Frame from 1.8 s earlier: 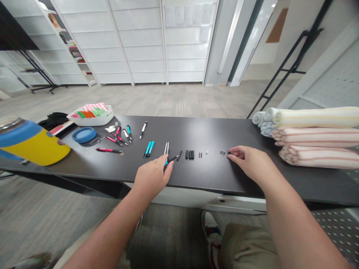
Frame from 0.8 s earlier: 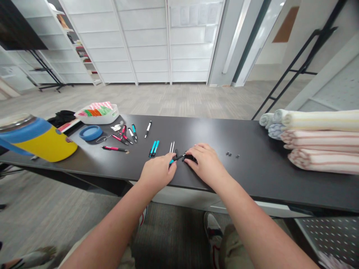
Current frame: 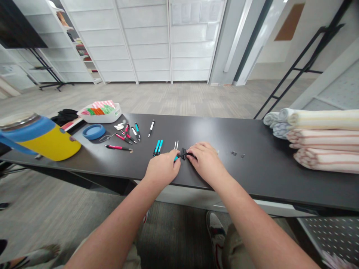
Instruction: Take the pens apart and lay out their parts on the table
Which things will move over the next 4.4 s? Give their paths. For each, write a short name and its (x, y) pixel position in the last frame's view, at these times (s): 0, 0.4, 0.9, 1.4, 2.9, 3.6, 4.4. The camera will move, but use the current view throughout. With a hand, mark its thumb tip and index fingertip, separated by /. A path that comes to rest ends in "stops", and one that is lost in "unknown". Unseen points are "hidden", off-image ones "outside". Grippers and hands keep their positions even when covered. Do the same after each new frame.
teal pen barrel: (176, 158) (179, 167) (189, 170) (187, 169) (186, 168) (186, 166) hidden
black pen tube: (185, 162) (185, 165) hidden hidden (190, 168) (196, 165) (200, 159)
left hand: (177, 159)/(178, 154) (184, 169)/(181, 164) (189, 175)/(185, 173) (189, 173)/(186, 169) (188, 172)/(185, 169) (186, 170)/(187, 166) (171, 165)/(173, 165)
right hand: (188, 156)/(187, 155) (191, 166)/(193, 161) (194, 170)/(194, 175) (194, 167)/(192, 172) (194, 167)/(191, 169) (197, 167)/(195, 167) (200, 162)/(198, 160)

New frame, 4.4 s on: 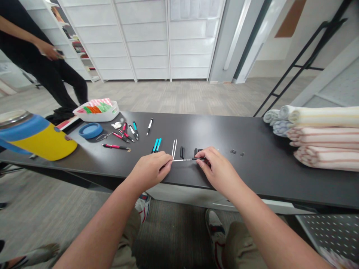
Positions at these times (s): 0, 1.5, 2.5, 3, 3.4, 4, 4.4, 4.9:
teal pen barrel: hidden (162, 158) (162, 158) (162, 158) (163, 157) (167, 156) (170, 155) (170, 157)
black pen tube: (199, 158) (187, 168) (192, 158) (184, 154) stops
white ink refill: (179, 160) (177, 152) (177, 152) (177, 152) (178, 149) (183, 148) (185, 148) (186, 151)
small metal spring: (188, 159) (185, 149) (185, 149) (184, 149) (185, 146) (190, 145) (193, 145) (193, 149)
left hand: (170, 164)/(171, 164) (167, 158)/(168, 160) (167, 158)/(168, 160) (167, 158)/(168, 160) (169, 156)/(172, 156) (174, 154)/(175, 156) (176, 153)/(178, 155) (176, 157)/(178, 158)
right hand: (199, 160)/(197, 159) (190, 171)/(188, 169) (192, 168)/(187, 170) (188, 162)/(183, 161) (186, 164)/(183, 161) (185, 164)/(182, 160) (186, 164)/(183, 159) (195, 158)/(196, 159)

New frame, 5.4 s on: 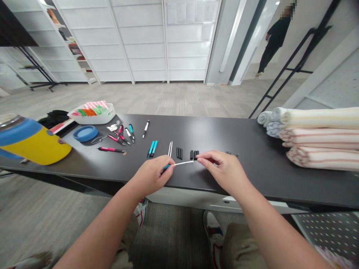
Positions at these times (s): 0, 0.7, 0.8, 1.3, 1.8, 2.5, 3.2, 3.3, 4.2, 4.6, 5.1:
teal pen barrel: (166, 167) (164, 165) (164, 165) (165, 165) (165, 165) (162, 166) (163, 166) (160, 165) (159, 163) (160, 163) (177, 158)
white ink refill: (184, 163) (182, 159) (182, 159) (183, 160) (183, 160) (184, 161) (181, 161) (179, 152) (168, 153) (169, 153) (173, 152)
small metal spring: (198, 154) (210, 159) stops
left hand: (172, 168)/(173, 170) (171, 164)/(172, 167) (171, 164)/(172, 168) (171, 165)/(171, 168) (172, 165)/(172, 168) (170, 167)/(170, 168) (169, 166)/(169, 166) (166, 164)/(165, 166) (166, 165)/(162, 166) (167, 165)/(164, 165) (183, 154)/(186, 161)
right hand: (201, 159)/(199, 160) (214, 164)/(213, 161) (213, 164)/(212, 161) (211, 163)/(210, 165) (211, 158)/(210, 158) (199, 162)/(196, 163) (195, 161)/(192, 160) (196, 160)/(194, 154) (197, 160)/(194, 160) (196, 160)/(193, 161) (184, 173)/(183, 168)

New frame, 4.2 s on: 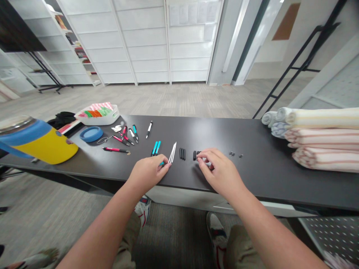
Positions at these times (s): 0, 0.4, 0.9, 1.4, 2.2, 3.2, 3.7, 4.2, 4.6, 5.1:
teal pen barrel: (162, 164) (163, 163) (180, 158) (218, 155) (238, 156) (233, 162) (226, 154) (266, 136) (239, 147) (189, 166)
left hand: (169, 165)/(166, 166) (171, 165)/(167, 165) (186, 154)/(190, 161) (213, 151)/(214, 149) (225, 165)/(222, 165) (209, 168)/(206, 171) (202, 174)/(200, 176) (196, 177)/(197, 178) (196, 177)/(197, 178) (188, 162)/(189, 172)
right hand: (201, 160)/(197, 160) (200, 161)/(197, 162) (188, 173)/(186, 168) (222, 160)/(219, 157) (230, 160)/(230, 161) (226, 166)/(231, 166) (221, 157)/(225, 159) (264, 140)/(254, 138) (236, 147)/(235, 146) (193, 175)/(187, 169)

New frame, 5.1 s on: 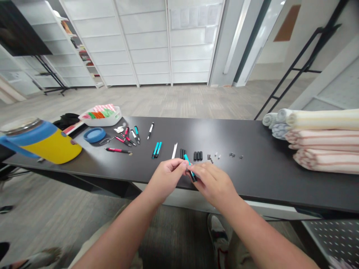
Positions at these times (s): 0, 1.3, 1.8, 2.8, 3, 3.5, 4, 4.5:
teal pen barrel: (189, 167) (151, 154) stops
teal pen with black grip: (137, 132) (137, 132) (137, 132) (147, 131) (144, 131) (164, 132) (192, 160) (180, 159)
left hand: (189, 163)/(189, 173) (149, 152)/(151, 153) (143, 144)/(144, 143) (147, 143)/(146, 141) (144, 142)/(145, 142) (151, 144)/(152, 143) (175, 168)/(176, 168) (170, 154)/(175, 153)
right hand: (194, 176)/(187, 169) (192, 176)/(186, 173) (191, 176)/(185, 174) (190, 178)/(185, 176) (190, 178)/(185, 176) (196, 168)/(195, 157) (211, 155)/(213, 170) (197, 169)/(199, 183)

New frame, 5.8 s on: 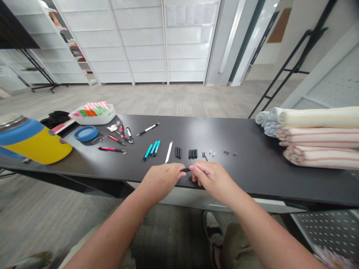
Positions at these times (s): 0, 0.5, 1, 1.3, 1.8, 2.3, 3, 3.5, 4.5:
right hand: (191, 167)/(196, 182) (193, 167)/(199, 181) (194, 169)/(190, 171) (192, 169)/(189, 166) (192, 170)/(188, 170) (194, 166)/(190, 166) (238, 155)/(236, 153) (235, 154)/(229, 147) (233, 157)/(229, 149)

